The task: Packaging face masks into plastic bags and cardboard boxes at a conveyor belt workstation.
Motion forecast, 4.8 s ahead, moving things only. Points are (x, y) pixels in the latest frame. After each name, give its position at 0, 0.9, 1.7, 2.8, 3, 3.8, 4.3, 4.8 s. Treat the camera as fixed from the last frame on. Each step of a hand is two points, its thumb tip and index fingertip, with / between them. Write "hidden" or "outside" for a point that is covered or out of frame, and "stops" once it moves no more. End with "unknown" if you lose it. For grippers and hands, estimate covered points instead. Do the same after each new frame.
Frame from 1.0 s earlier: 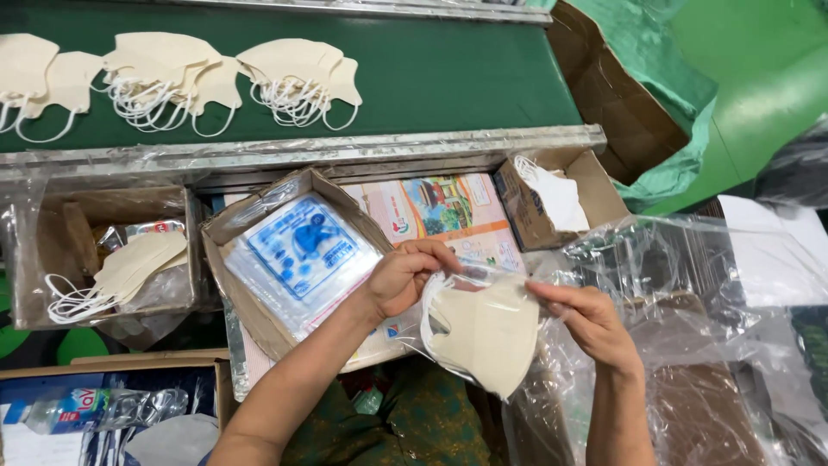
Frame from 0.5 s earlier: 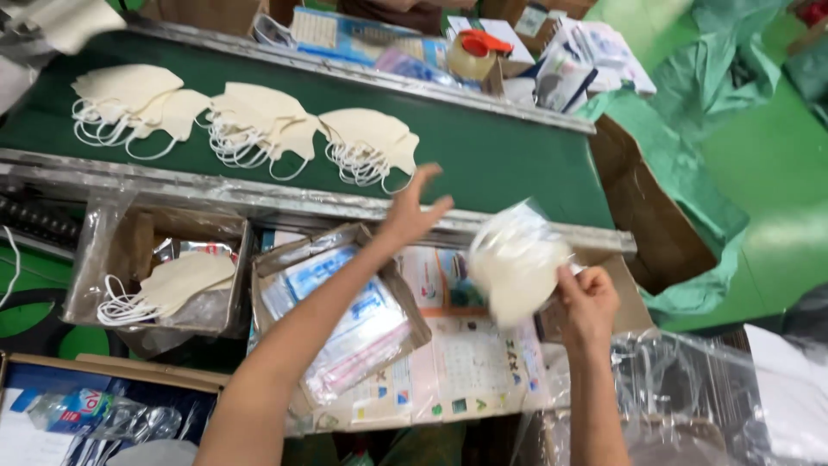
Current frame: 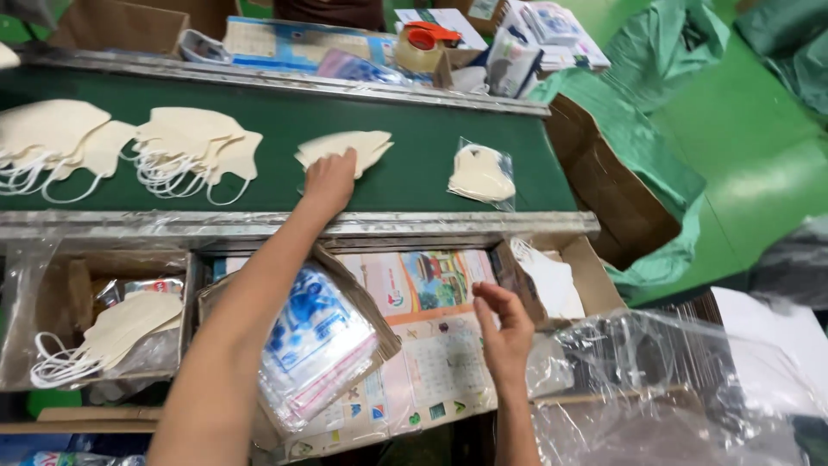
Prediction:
stack of cream face masks: (343, 151) (451, 371) outside (469, 398) (465, 400) (447, 388) (463, 411) (459, 423)
clear plastic bag: hidden hidden hidden (298, 324) (299, 320) (409, 353) (449, 386) (456, 404)
left hand: (349, 174)/(350, 152) (443, 414)/(436, 377) (436, 463)/(443, 444) (331, 340)/(330, 340) (326, 336)/(323, 335) (416, 408)/(402, 335) outside/(468, 381) (465, 450)/(474, 402)
right hand: (480, 299)/(485, 283) (463, 399)/(484, 362) (437, 413)/(453, 371) (447, 426)/(461, 397) (446, 429)/(461, 392) (434, 410)/(451, 387) (490, 439)/(501, 409) (487, 452)/(492, 428)

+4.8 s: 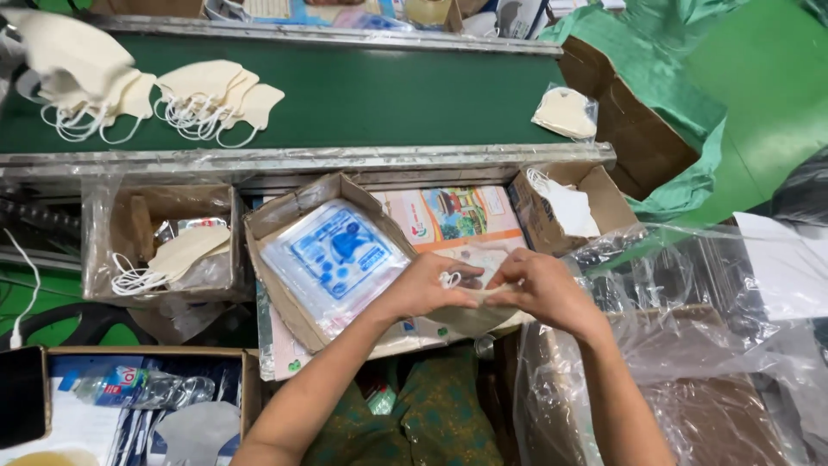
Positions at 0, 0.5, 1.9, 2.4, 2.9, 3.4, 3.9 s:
stack of cream face masks: (471, 300) (477, 314) (484, 322) (472, 282) (487, 115) stops
clear plastic bag: (471, 298) (480, 303) (483, 312) (472, 278) (487, 113) stops
stack of cream face masks: (215, 97) (215, 97) (215, 97) (215, 97) (295, 73) (456, 167) (495, 253)
left hand: (472, 306)/(480, 273) (475, 300)/(483, 252) (467, 288)/(478, 250) (428, 218)/(423, 226) (358, 121)/(314, 74) (445, 209)/(453, 196) (459, 305)/(459, 271)
right hand: (491, 304)/(495, 287) (499, 288)/(499, 260) (533, 297)/(518, 279) (520, 237)/(527, 245) (497, 162)/(525, 133) (481, 195)/(487, 154) (526, 259)/(541, 239)

